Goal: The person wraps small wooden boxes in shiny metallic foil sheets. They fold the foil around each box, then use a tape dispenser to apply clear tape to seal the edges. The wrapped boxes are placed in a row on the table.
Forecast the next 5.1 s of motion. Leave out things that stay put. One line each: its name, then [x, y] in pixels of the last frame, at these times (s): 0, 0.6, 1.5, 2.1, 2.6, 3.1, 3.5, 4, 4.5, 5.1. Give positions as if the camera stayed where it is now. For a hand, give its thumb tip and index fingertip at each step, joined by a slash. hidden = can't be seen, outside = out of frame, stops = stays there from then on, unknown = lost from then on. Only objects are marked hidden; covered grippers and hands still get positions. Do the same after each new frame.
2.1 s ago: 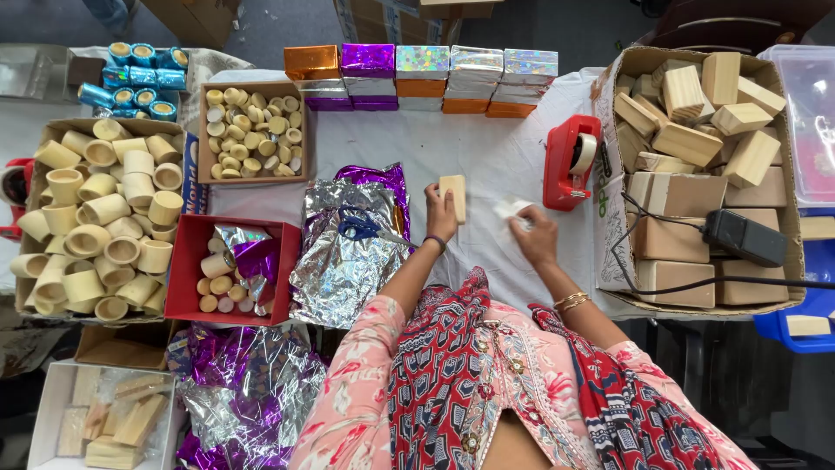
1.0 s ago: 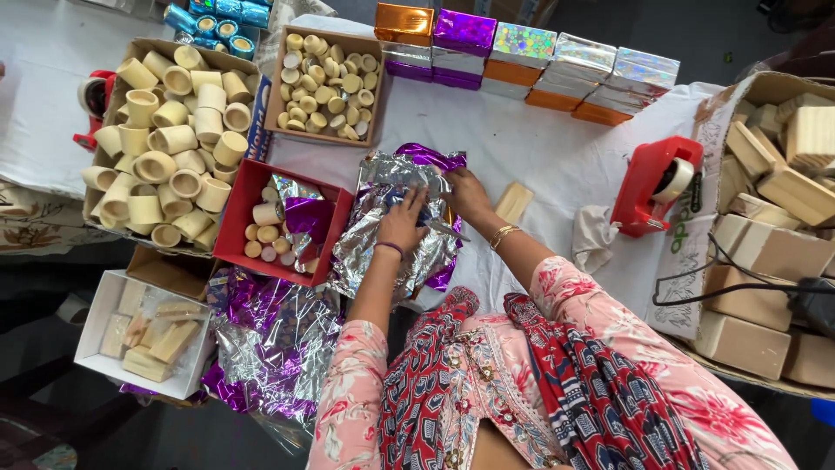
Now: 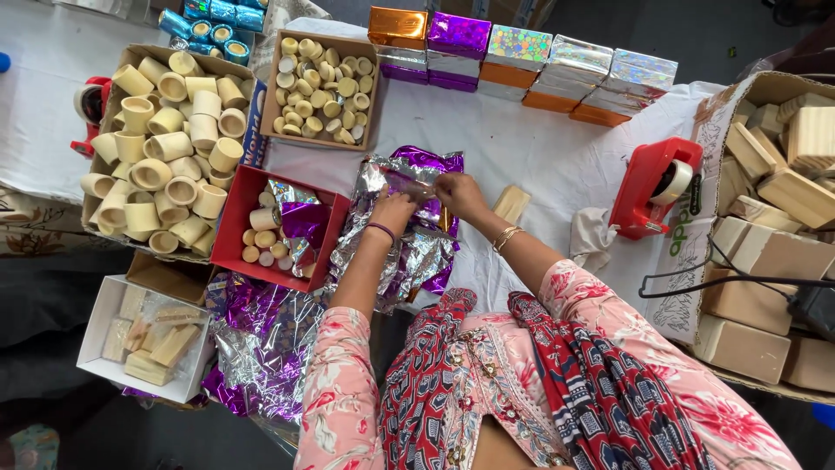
small wooden box with swivel lid: [510, 205] [510, 205] [510, 205] [510, 205] [510, 205] [506, 241] [457, 238] [411, 239] [500, 231] [561, 234]
orange and silver foil sheet: hidden [421, 202] [394, 218] [497, 185] [570, 265] [601, 229] [513, 225] [507, 246] [538, 233] [589, 238]
bunch of silver and purple foil sheets: [395, 228] [391, 240] [351, 303] [383, 253] [387, 245] [376, 250] stops
left hand: [405, 208]/[411, 206] [399, 227]/[402, 232] [340, 318]/[345, 317] [368, 255]/[377, 248] [411, 228]/[416, 195] [508, 259]/[506, 219] [468, 259]/[437, 217] [431, 252]/[402, 231] [513, 248]/[491, 213] [565, 245]/[563, 215]
right hand: [436, 191]/[434, 183] [431, 192]/[429, 185] [429, 199]/[432, 196] [525, 180]/[524, 174] [606, 280]/[608, 267] [649, 219]/[646, 216] [525, 233]/[518, 222] [485, 259]/[477, 255] [572, 223]/[569, 223] [564, 239]/[568, 226]

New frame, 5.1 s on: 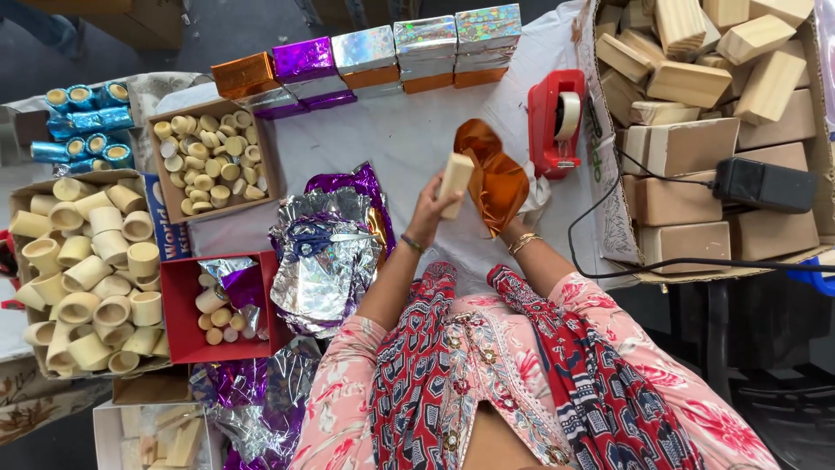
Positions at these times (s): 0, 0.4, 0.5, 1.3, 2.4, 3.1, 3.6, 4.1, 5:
small wooden box with swivel lid: [455, 184] [448, 200] [450, 193] [440, 221] [406, 231] [427, 235] [420, 218] [432, 221] [434, 222]
orange and silver foil sheet: [493, 176] [470, 172] [464, 180] [434, 185] [444, 196] [458, 188] [436, 199] [433, 204] [434, 211]
left hand: [459, 193]/[451, 167] [454, 211]/[452, 184] [454, 202]/[449, 180] [420, 233]/[432, 211] [405, 243]/[409, 224] [423, 254]/[430, 217] [423, 222]/[421, 206] [427, 245]/[426, 203] [430, 260]/[392, 227]
right hand: [471, 187]/[472, 174] [459, 186]/[459, 172] [453, 187]/[453, 173] [439, 189]/[437, 180] [442, 206]/[439, 175] [428, 230]/[433, 188] [436, 237]/[434, 191] [453, 254]/[448, 185] [439, 225]/[440, 184]

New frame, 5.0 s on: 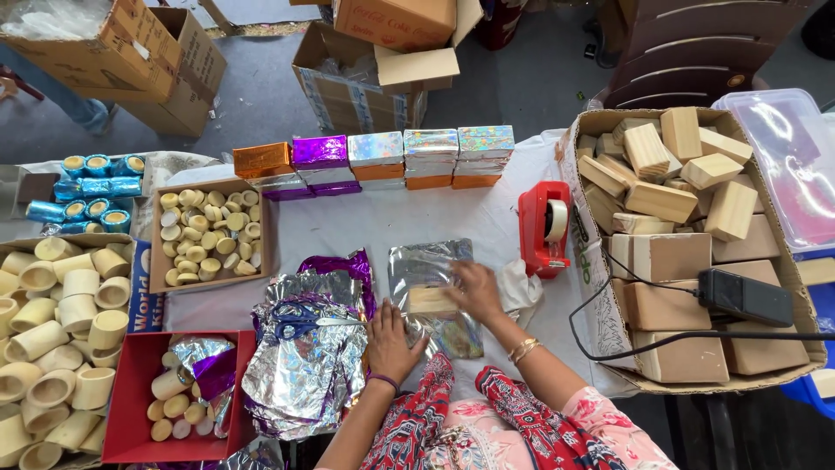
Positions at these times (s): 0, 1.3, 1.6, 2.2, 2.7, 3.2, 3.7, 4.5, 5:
small wooden box with swivel lid: [433, 300] [436, 287] [436, 287] [436, 287] [426, 296] [436, 299] [430, 306] [474, 346] [486, 374]
left hand: [427, 337]/[393, 301] [440, 348]/[436, 305] [424, 354]/[435, 318] [418, 370]/[416, 337] [410, 352]/[402, 330] [434, 313]/[434, 293] [421, 324]/[436, 302] [324, 275]/[316, 265] [299, 249]/[294, 236]
right hand: [439, 302]/[443, 264] [546, 331]/[547, 334] [643, 391]/[644, 389] [456, 324]/[452, 302] [435, 311]/[427, 278] [437, 314]/[447, 270] [440, 314]/[443, 279] [495, 375]/[499, 345] [512, 411]/[513, 387]

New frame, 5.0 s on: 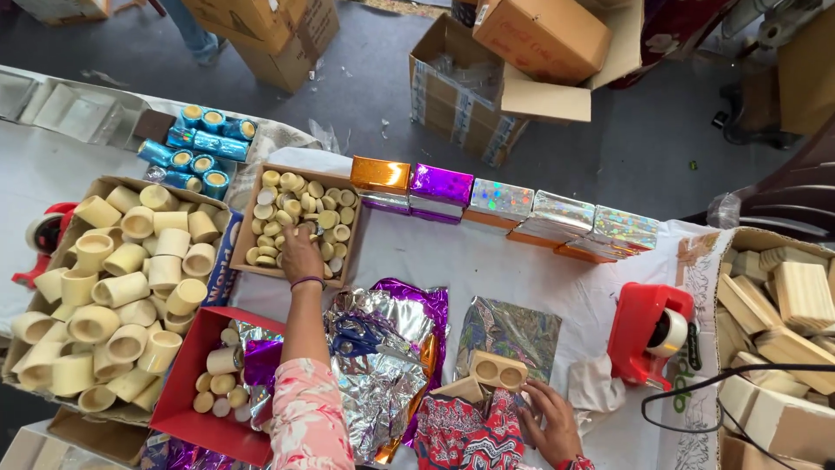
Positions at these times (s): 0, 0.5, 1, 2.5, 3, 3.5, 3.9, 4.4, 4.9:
small wooden box with swivel lid: [497, 372] [451, 339] [438, 305] [433, 302] [448, 302] [437, 301] [440, 299] [442, 293] [442, 293]
orange and silver foil sheet: [506, 350] [506, 350] [506, 350] [506, 350] [506, 350] [454, 302] [434, 311] [429, 297] [439, 266]
small round wooden disc: hidden [379, 317] [451, 305] [449, 303] hidden hidden hidden hidden hidden
small round wooden disc: hidden [362, 318] [413, 311] [426, 304] hidden hidden hidden hidden hidden
left hand: [315, 244]/[309, 231] [382, 320]/[374, 309] [414, 313]/[411, 303] [395, 291]/[396, 274] [434, 320]/[440, 288] [443, 363]/[439, 324] [426, 350]/[429, 330] [420, 323]/[422, 313] [420, 283]/[418, 281]
right hand: [523, 412]/[524, 388] [462, 364]/[460, 346] [457, 316]/[457, 305] [453, 319]/[454, 287] [455, 318]/[458, 282] [452, 316]/[450, 285] [455, 314]/[453, 281] [462, 323]/[467, 276] [455, 296]/[468, 249]

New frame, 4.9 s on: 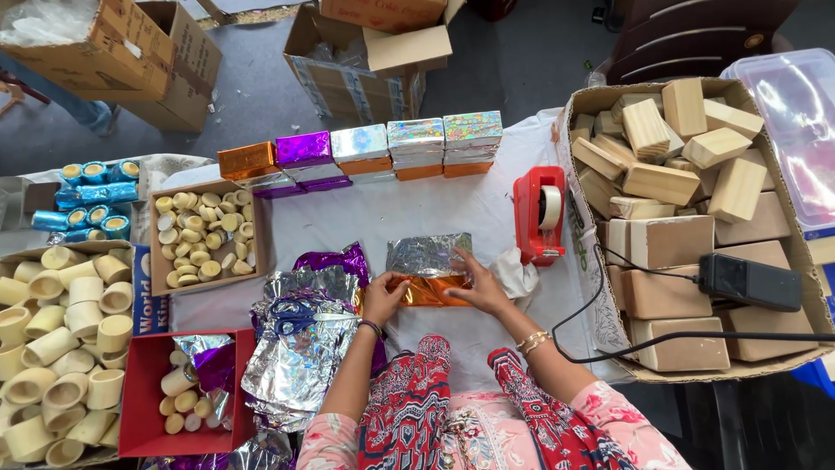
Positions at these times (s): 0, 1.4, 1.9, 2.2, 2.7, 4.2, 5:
small wooden box with swivel lid: [432, 286] [430, 289] [435, 293] [431, 292] [417, 297] [432, 310] [431, 315]
left hand: [408, 281]/[406, 279] [431, 311]/[419, 282] [426, 313]/[423, 283] [424, 314]/[422, 282] [404, 316]/[387, 280] [428, 334]/[419, 305] [422, 323]/[417, 311]
right hand: [445, 292]/[455, 245] [445, 282]/[447, 266] [460, 278]/[467, 256] [437, 314]/[431, 280] [440, 313]/[432, 283] [447, 316]/[440, 295] [443, 321]/[445, 306]

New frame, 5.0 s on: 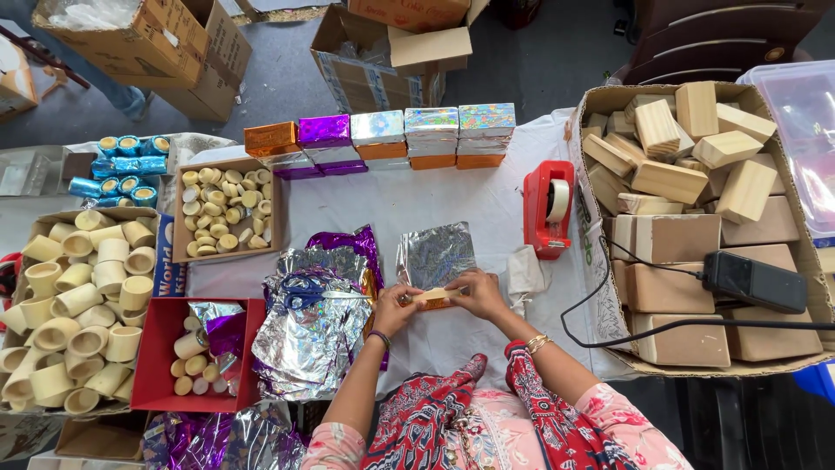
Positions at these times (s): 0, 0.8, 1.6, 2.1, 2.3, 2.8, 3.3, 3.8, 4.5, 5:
piece of clear tape: hidden hidden [557, 225] [558, 225] [563, 246] [557, 254] [469, 272] [440, 288] hidden hidden
right hand: [445, 303]/[448, 289] [452, 290]/[452, 278] [560, 230]/[563, 228] [558, 239]/[562, 236] [554, 245]/[575, 231] [554, 249]/[567, 246] [479, 288]/[477, 261] [446, 296]/[435, 281] [458, 278]/[458, 278] [450, 296]/[447, 292]

